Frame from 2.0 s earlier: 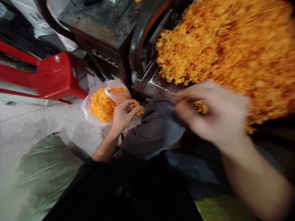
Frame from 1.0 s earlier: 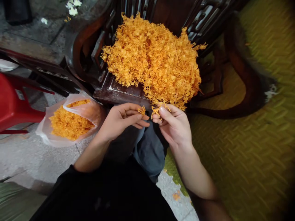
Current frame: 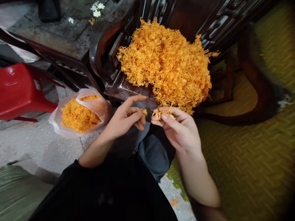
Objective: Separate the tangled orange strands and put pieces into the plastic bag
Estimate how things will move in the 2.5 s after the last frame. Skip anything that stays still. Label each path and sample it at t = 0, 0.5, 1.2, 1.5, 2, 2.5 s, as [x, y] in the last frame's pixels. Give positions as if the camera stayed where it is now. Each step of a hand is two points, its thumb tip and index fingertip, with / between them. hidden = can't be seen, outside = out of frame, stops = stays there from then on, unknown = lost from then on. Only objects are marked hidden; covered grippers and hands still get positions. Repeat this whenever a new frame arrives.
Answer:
left hand: [146, 113]/[146, 100] [145, 120]/[146, 113] [74, 102]/[72, 102] [78, 114]/[79, 115] [85, 92]/[85, 92] [167, 68]/[168, 63]
right hand: [161, 115]/[161, 109] [156, 119]/[165, 103] [159, 123]/[153, 116] [156, 122]/[155, 114] [169, 77]/[158, 76] [186, 52]/[183, 46]

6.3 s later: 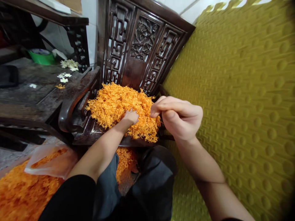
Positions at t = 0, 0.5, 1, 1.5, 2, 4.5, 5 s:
long branched orange strand: hidden hidden [155, 119] [161, 94] outside [181, 131] [153, 115]
right hand: [163, 114]/[157, 108] [155, 94]/[160, 103] [155, 124]/[152, 119] [165, 91]/[161, 96] unknown

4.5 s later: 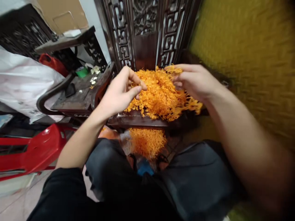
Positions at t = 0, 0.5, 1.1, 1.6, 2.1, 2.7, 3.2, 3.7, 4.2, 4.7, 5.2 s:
long branched orange strand: [184, 95] [150, 86] [158, 88] [154, 89] [147, 95] [153, 102] [160, 104] [154, 105] [147, 104] [146, 107] [147, 109]
left hand: [142, 84]/[137, 82] [154, 69]/[148, 64] [151, 81]/[147, 85] [143, 81]/[141, 82] [146, 90]/[141, 91] [136, 89]/[133, 91] [157, 106]/[153, 107] [149, 97]/[147, 101] [142, 95]/[140, 101] [144, 97]/[140, 103] unknown
right hand: [172, 79]/[164, 70] [149, 75]/[146, 63] [161, 73]/[159, 75] [158, 77]/[157, 70] [140, 85]/[145, 77] [155, 85]/[160, 81] [162, 83]/[163, 85] [149, 99]/[151, 95] [143, 103]/[144, 98] [140, 106]/[145, 112] [142, 106]/[147, 111]

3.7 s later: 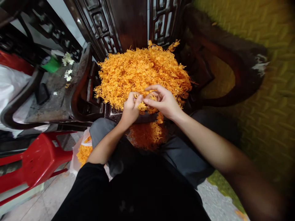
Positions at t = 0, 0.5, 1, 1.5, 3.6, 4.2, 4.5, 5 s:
long branched orange strand: [150, 106] [142, 105] [140, 109] [142, 112] [146, 119] [145, 116] [147, 110] [148, 108]
left hand: [142, 95]/[140, 99] [132, 94]/[131, 101] [136, 95]/[132, 103] unknown
right hand: [143, 101]/[145, 92] [136, 106]/[136, 97] [133, 110]/[140, 115] [135, 110]/[142, 114] [143, 121]/[147, 125] [140, 118]/[145, 121] [137, 104]/[146, 109] [139, 92]/[143, 98]

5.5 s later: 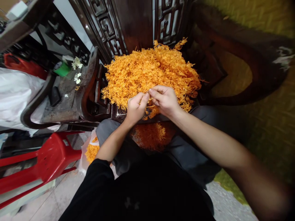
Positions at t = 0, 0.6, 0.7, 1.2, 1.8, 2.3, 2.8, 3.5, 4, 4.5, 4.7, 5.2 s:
long branched orange strand: [153, 107] [155, 106] [157, 106] [156, 104] [146, 104] [148, 109] [154, 103] [150, 103] [149, 113] [153, 111] [156, 109] [151, 113]
handful of small orange pieces: hidden [124, 97] [124, 98] [129, 100] [130, 100] [131, 100] [131, 101] [132, 102] [124, 99] [121, 97] [111, 95] [124, 97]
left hand: [149, 93]/[144, 105] [120, 84]/[122, 96] [122, 85]/[124, 95] [131, 89]/[135, 89] [135, 91]/[139, 95] [139, 94]/[139, 97] [118, 86]/[115, 91] [143, 99]/[140, 106] [135, 94]/[133, 98] [130, 91]/[129, 93] [118, 87]/[120, 89] [152, 104]/[144, 94]
right hand: [149, 89]/[151, 95] [162, 78]/[161, 84] [159, 81]/[157, 87] [160, 77]/[153, 86] [145, 97]/[142, 86] [141, 98]/[141, 99] [163, 79]/[158, 82] [155, 89]/[157, 80] [150, 111]/[149, 108] [145, 106]/[149, 106] [144, 94]/[149, 96] [141, 94]/[148, 94]

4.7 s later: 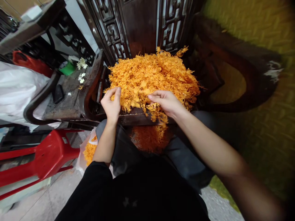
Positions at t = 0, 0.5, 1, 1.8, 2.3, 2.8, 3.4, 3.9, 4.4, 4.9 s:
long branched orange strand: [155, 112] [151, 115] [152, 116] [151, 120] [165, 110] [159, 107] [164, 110] [168, 112] [169, 107] [177, 99]
handful of small orange pieces: [113, 96] [126, 99] [138, 101] [137, 107] [125, 104] [133, 108] hidden hidden hidden [146, 116]
left hand: [121, 89]/[122, 91] [153, 107]/[145, 97] [146, 100]/[141, 100] [149, 112]/[141, 108] [129, 104]/[125, 103] [137, 93]/[140, 106] [162, 108]/[161, 113] [136, 94]/[137, 105] [159, 107]/[158, 113] [153, 109]/[150, 111]
right hand: [145, 97]/[149, 99] [143, 96]/[149, 97] [144, 107]/[144, 97] [148, 112]/[153, 103] [160, 100]/[168, 93] [158, 93]/[168, 90] [158, 91]/[168, 90] [162, 89]/[172, 87] [170, 82]/[177, 84] [181, 75]/[190, 79]

